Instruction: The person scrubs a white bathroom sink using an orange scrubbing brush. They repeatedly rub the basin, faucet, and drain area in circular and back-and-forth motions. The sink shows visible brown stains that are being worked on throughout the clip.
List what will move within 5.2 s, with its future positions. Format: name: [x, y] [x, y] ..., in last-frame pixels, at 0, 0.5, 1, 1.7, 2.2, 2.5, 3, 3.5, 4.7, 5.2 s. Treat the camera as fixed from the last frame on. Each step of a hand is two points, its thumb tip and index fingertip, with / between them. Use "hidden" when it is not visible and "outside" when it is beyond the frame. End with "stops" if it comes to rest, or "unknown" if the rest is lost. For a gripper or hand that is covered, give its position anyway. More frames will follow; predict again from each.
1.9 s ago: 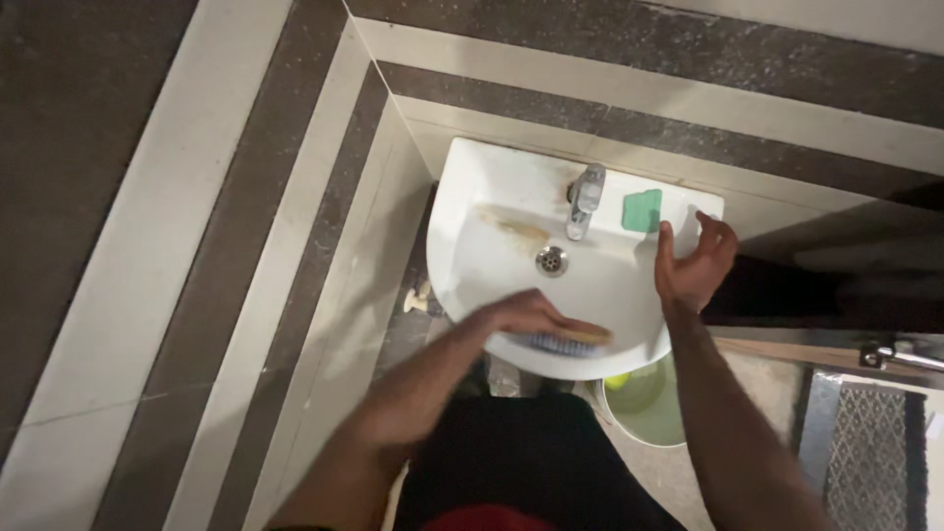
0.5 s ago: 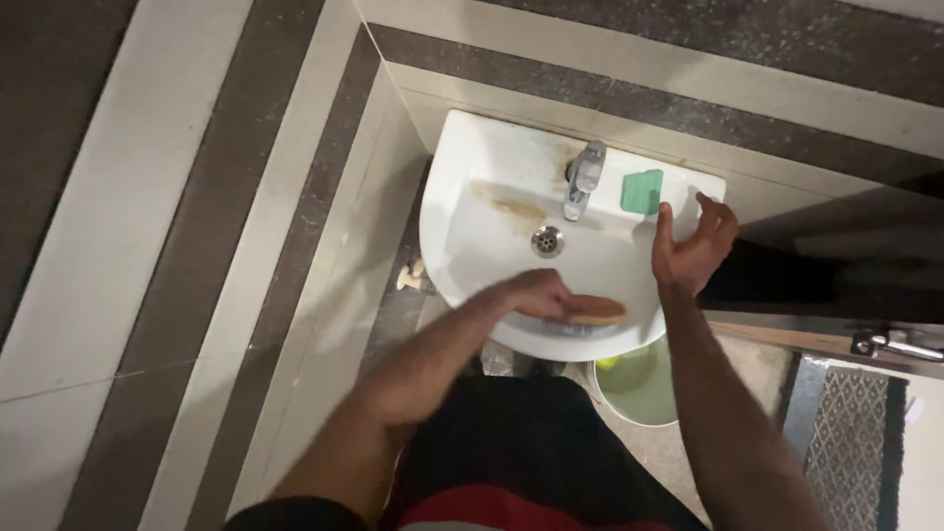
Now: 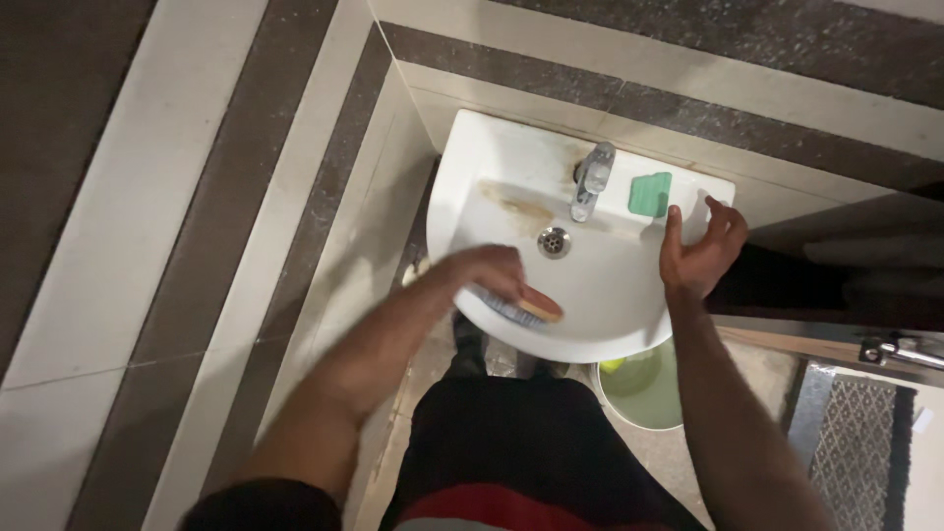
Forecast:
orange scrubbing brush: [524, 302] [518, 294] [592, 312] [619, 298] [544, 280] [646, 264] [536, 238] [531, 239] [571, 276] [560, 273]
left hand: [515, 311]/[515, 304] [506, 298]/[528, 294] [586, 324]/[577, 318] [615, 318]/[615, 309] [561, 298]/[546, 296] [659, 295]/[647, 299] [531, 277]/[531, 256] [530, 275]/[526, 254] [579, 311]/[568, 262] [562, 331]/[568, 303]
right hand: [673, 211]/[708, 201] [674, 213]/[709, 202] [671, 214]/[709, 202] [677, 209]/[716, 203] [680, 208]/[718, 202] [687, 212]/[723, 203] [684, 211]/[721, 202] [682, 213]/[718, 202] [622, 248]/[637, 236] [561, 269]/[549, 273]

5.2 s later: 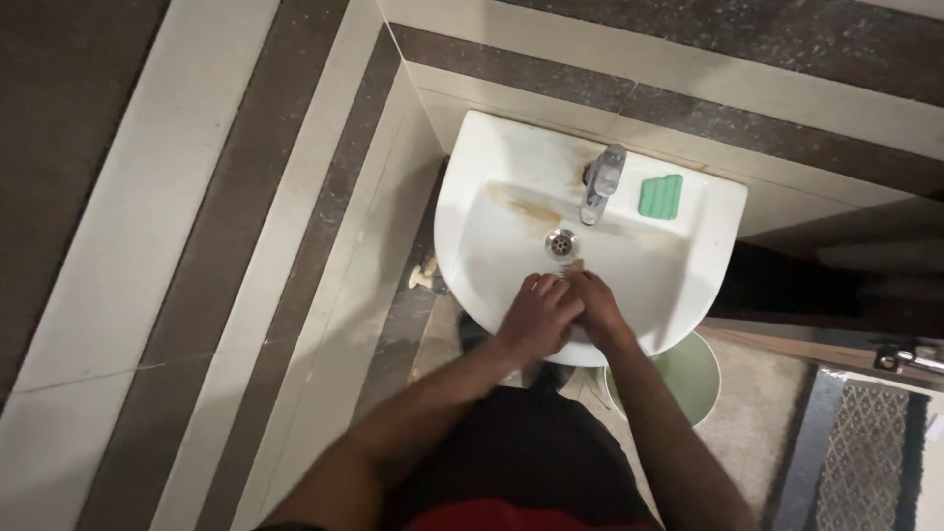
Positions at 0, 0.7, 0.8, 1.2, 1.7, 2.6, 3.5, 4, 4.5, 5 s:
orange scrubbing brush: [572, 276] [505, 231] [552, 232] [515, 217] [553, 228] [483, 249] [567, 247] [537, 290] [534, 280] [516, 287]
left hand: [573, 334]/[580, 306] [462, 194]/[446, 162] [458, 192]/[440, 164] [452, 192]/[444, 168] [448, 191]/[442, 168] [451, 192]/[420, 164] [455, 196]/[431, 171] [454, 199]/[433, 175] stops
right hand: [573, 271]/[560, 275] [496, 247]/[512, 213] [530, 242]/[546, 220] [502, 207]/[521, 207] [529, 215]/[553, 212] [481, 254]/[494, 220] [561, 263]/[567, 236] [529, 291]/[523, 269] [526, 299]/[521, 272] [519, 297]/[517, 276]

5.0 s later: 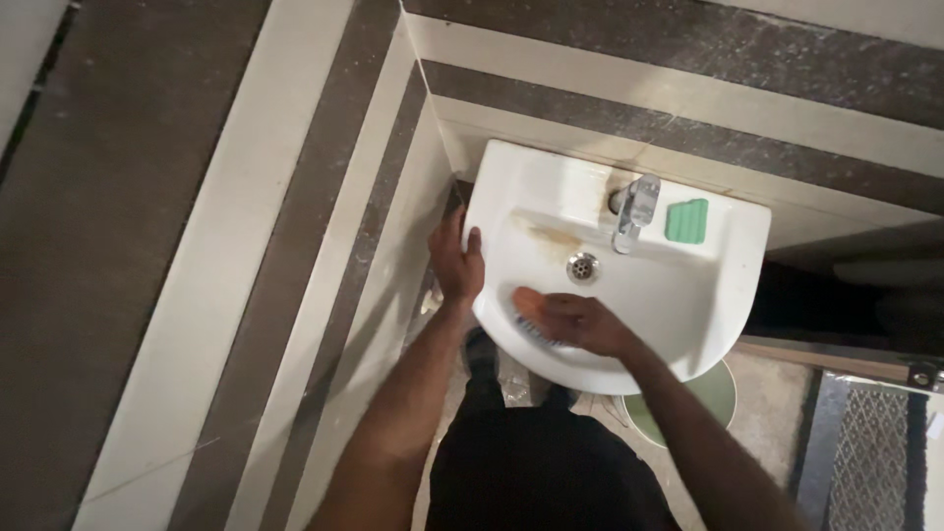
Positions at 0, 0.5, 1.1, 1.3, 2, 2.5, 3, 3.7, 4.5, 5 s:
orange scrubbing brush: [541, 314] [514, 275] [510, 278] [560, 285] [576, 268] [518, 262] [521, 262] [499, 274] [464, 259] [542, 202]
left hand: [476, 231]/[460, 208] [478, 225]/[468, 207] [475, 228]/[471, 207] [475, 227]/[471, 207] [474, 227]/[469, 206] [473, 227]/[471, 210] [475, 226]/[471, 211] [455, 220]/[461, 208] [409, 237]/[430, 232] [488, 224]/[454, 193]
right hand: [546, 325]/[541, 303] [509, 294]/[523, 276] [508, 278]/[516, 257] [547, 287]/[565, 269] [558, 256]/[588, 248] [512, 275]/[514, 258] [516, 284]/[522, 266] [495, 304]/[504, 260] [476, 289]/[464, 252] [527, 236]/[543, 193]

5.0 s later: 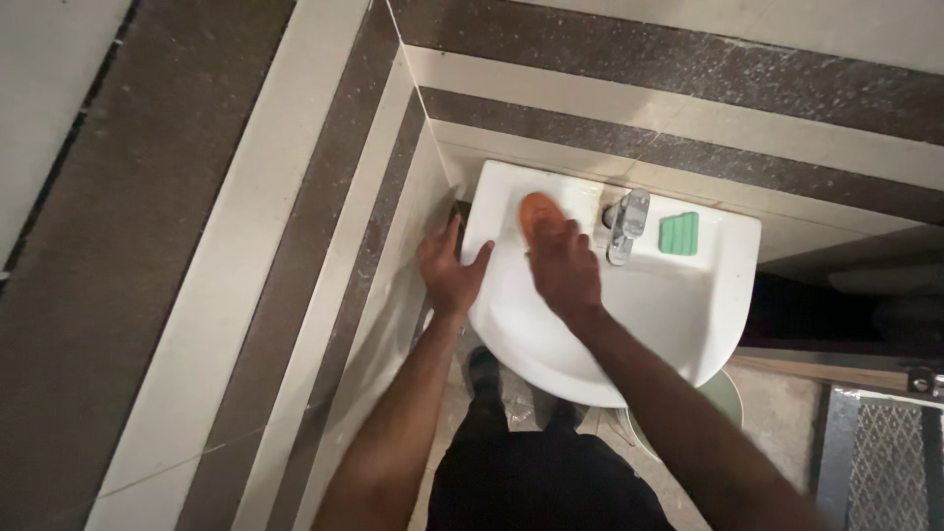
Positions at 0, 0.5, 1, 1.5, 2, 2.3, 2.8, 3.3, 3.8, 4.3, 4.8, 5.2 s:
orange scrubbing brush: [543, 226] [560, 211] [554, 229] [580, 213] [576, 201] [583, 201] [538, 203] [528, 227] [582, 238] [555, 239] [520, 213] [531, 196]
left hand: [492, 247]/[458, 218] [504, 246]/[470, 209] [504, 244]/[460, 210] [502, 243]/[468, 215] [503, 242]/[468, 212] [501, 240]/[468, 212] [474, 232]/[463, 205] [488, 235]/[467, 209] [489, 237]/[465, 210] [475, 235]/[470, 212] [465, 239]/[464, 216] [463, 239]/[463, 215]
right hand: [529, 258]/[544, 217] [532, 235]/[567, 199] [531, 257]/[558, 218] [545, 229]/[591, 200] [539, 221]/[588, 191] [547, 219]/[582, 192] [513, 223]/[547, 187] [506, 263]/[531, 213] [548, 257]/[596, 229] [530, 263]/[561, 226] [494, 246]/[525, 198] [504, 221]/[538, 177]

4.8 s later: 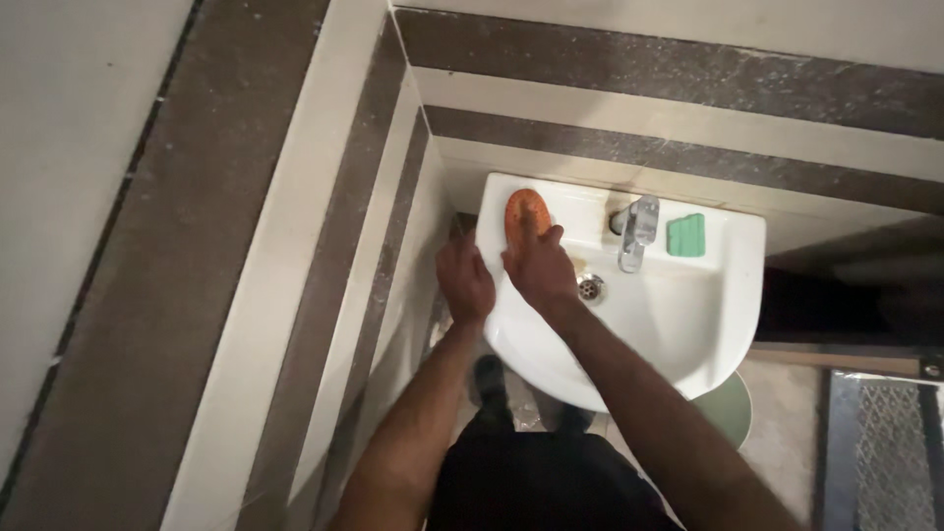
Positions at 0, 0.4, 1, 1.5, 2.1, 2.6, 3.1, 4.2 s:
orange scrubbing brush: [528, 224] [539, 207] [492, 207] [514, 233] [524, 319] [567, 292] [566, 307] [618, 316]
left hand: [475, 254]/[472, 231] [472, 254]/[471, 229] [455, 248]/[445, 229] [457, 249]/[446, 231] [473, 250]/[459, 238] [490, 250]/[469, 236] [497, 253]/[477, 236] [516, 274]/[496, 251]
right hand: [504, 259]/[532, 208] [513, 234]/[544, 187] [486, 239]/[495, 196] [505, 268]/[516, 219] [521, 351]/[527, 311] [559, 316]/[569, 290] [555, 329]/[568, 303] [601, 337]/[611, 319]

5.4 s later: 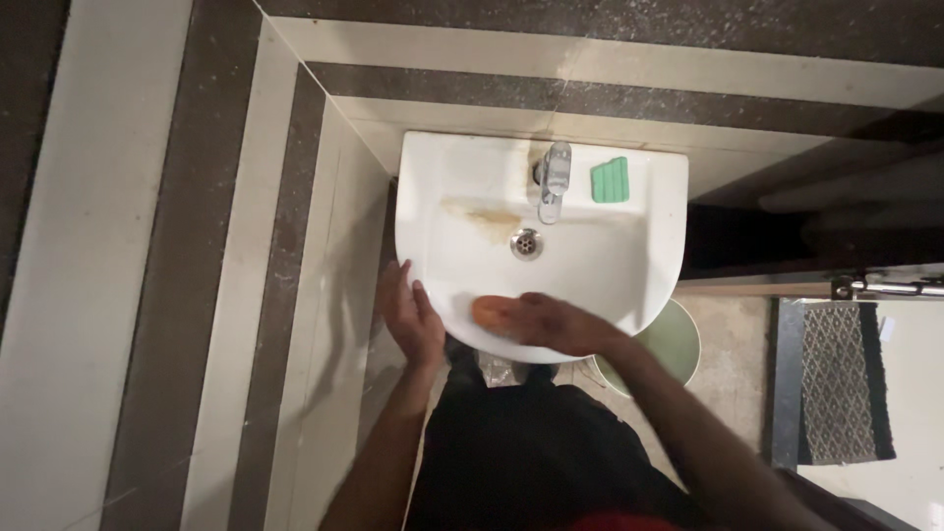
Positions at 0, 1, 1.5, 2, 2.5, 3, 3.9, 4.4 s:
orange scrubbing brush: [506, 317] [498, 351] [496, 334] [500, 325] [621, 312] [687, 214] [704, 185] [688, 178]
left hand: [415, 283]/[407, 262] [379, 282]/[390, 269] [417, 285]/[402, 266] [432, 294]/[402, 265] [429, 291]/[402, 264] [433, 286]/[410, 263] [424, 252]/[405, 228] [425, 242]/[411, 234]
right hand: [507, 332]/[492, 307] [509, 366]/[490, 336] [512, 345]/[494, 327] [504, 352]/[488, 315] [614, 348]/[619, 303] [665, 237]/[696, 199] [677, 207]/[709, 172] [649, 197]/[692, 163]

